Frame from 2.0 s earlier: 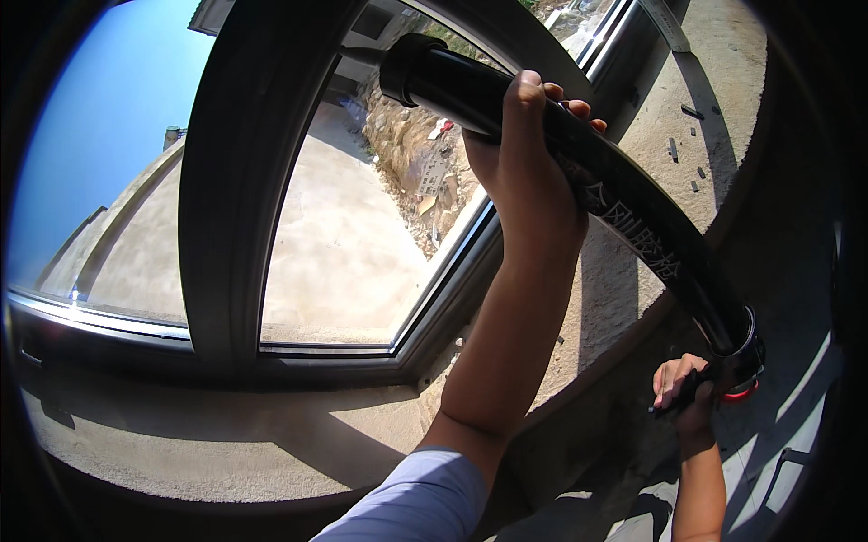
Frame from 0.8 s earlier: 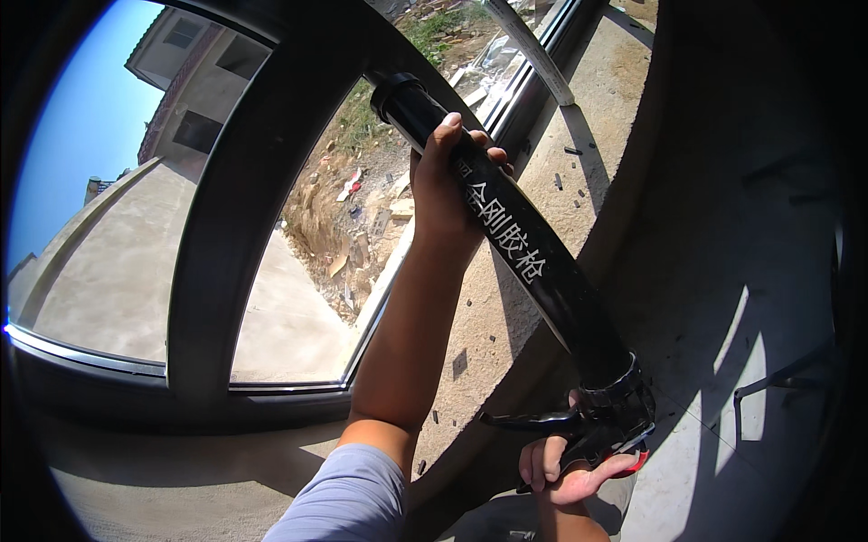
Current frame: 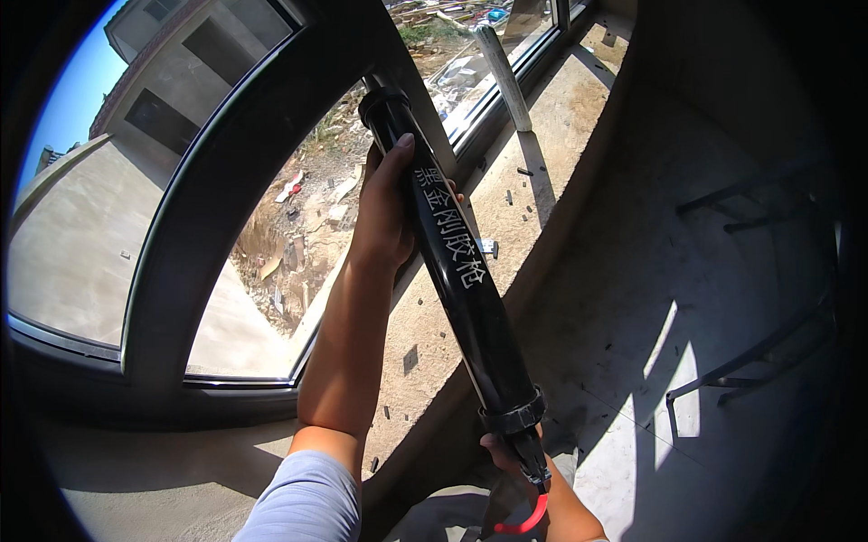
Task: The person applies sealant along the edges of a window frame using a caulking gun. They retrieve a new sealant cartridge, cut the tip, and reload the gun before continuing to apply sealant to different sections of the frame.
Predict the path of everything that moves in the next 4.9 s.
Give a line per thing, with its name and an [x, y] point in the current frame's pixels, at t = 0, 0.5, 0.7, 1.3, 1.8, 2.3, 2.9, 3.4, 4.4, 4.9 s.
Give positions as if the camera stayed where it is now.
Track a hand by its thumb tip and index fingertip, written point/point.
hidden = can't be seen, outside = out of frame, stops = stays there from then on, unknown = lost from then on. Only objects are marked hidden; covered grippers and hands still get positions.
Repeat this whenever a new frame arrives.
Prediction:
black caulking gun: [464, 278] [462, 274] [452, 274] [447, 285] [458, 307] [473, 322] [479, 329] [498, 319] [573, 220] [562, 217]
black cap with grey nozzle: [381, 103] [373, 108] [367, 111] [372, 125] [401, 154] [421, 181] [431, 196] [426, 194] [430, 173] [424, 170]
left hand: [401, 135]/[423, 151] [418, 133]/[409, 139] [409, 133]/[419, 149] [414, 147]/[416, 154] [436, 184]/[433, 191] [453, 212]/[447, 216] [464, 227]/[454, 229] [469, 217]/[463, 223] [480, 171]/[492, 195] [475, 170]/[486, 186]
right hand: [476, 432]/[491, 394] [466, 460]/[466, 411] [451, 470]/[455, 424] [433, 466]/[443, 427] [438, 456]/[454, 439] [454, 448]/[461, 439] [462, 438]/[457, 440] [497, 450]/[477, 442] [649, 327]/[642, 291] [643, 334]/[628, 306]

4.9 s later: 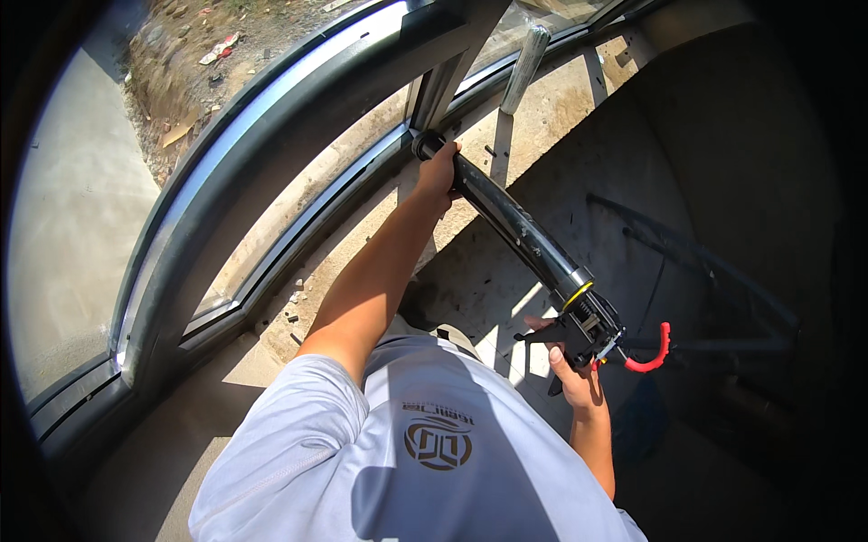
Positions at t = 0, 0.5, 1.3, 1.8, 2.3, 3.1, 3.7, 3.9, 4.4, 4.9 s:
black caulking gun: [522, 237] [526, 237] [531, 234] [526, 241] [520, 245] [518, 244] [518, 246] [517, 247] [495, 282] [552, 297]
black cap with grey nozzle: [425, 142] [422, 142] [414, 149] [401, 157] [390, 165] [378, 175] [371, 182] [370, 183] [330, 251] [407, 292]
left hand: [458, 144]/[459, 157] [461, 144]/[459, 156] [457, 145]/[455, 158] [447, 152]/[445, 166] [439, 158]/[436, 171] [430, 164]/[428, 176] [426, 166]/[422, 179] [423, 167]/[421, 181] [375, 226]/[388, 239] [502, 274]/[508, 280]
right hand: [552, 350]/[545, 322] [557, 344]/[531, 340] [570, 341]/[543, 358] [567, 349]/[543, 366] [563, 354]/[545, 370] [563, 357]/[549, 373] [564, 358]/[552, 376] [564, 357]/[552, 378] [656, 349]/[593, 349] [657, 325]/[612, 320]

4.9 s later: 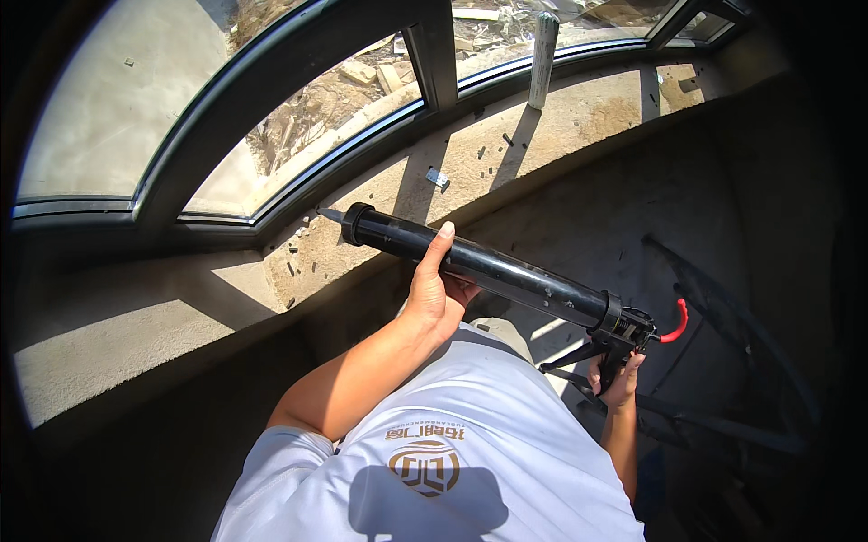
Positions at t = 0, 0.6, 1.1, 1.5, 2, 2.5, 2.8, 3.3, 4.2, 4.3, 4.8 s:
black caulking gun: [509, 278] [538, 230] [607, 246] [635, 258] [610, 223] [583, 240] [568, 269] [553, 303] [568, 257] [568, 254] [569, 239]
black cap with grey nozzle: [351, 222] [511, 149] [666, 212] [706, 234] [700, 174] [680, 181] [661, 196] [621, 204] [595, 166] [593, 161] [601, 138]
left hand: [443, 227]/[459, 243] [570, 251]/[551, 222] [614, 270]/[609, 245] [628, 287]/[639, 253] [623, 241]/[612, 212] [600, 255]/[582, 230] [588, 281]/[571, 257] [577, 320]/[557, 297] [587, 267]/[559, 253] [587, 263]/[557, 250] [587, 250]/[551, 233]
right hand: [645, 362]/[595, 343] [590, 311]/[633, 212] [603, 228]/[643, 186] [675, 273]/[670, 217] [692, 233]/[668, 147] [677, 236]/[642, 163] [668, 242]/[630, 180] [628, 245]/[585, 196] [592, 137]/[567, 157] [589, 133]/[566, 152] [594, 112]/[572, 132]

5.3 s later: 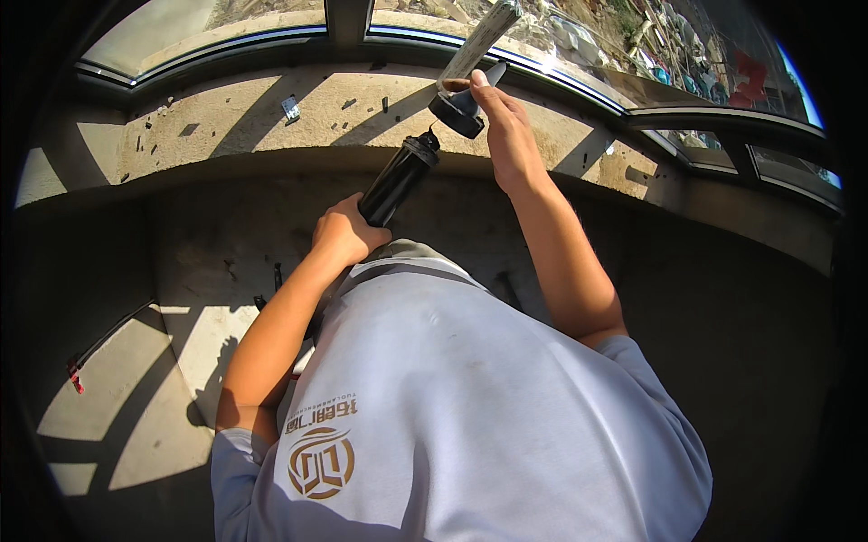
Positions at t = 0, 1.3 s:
black caulking gun: [370, 214] [259, 259]
black cap with grey nozzle: [461, 106] [455, 127]
left hand: [385, 236]/[369, 211] [280, 262]/[266, 254]
right hand: [474, 78]/[444, 91] [440, 184]/[466, 160]

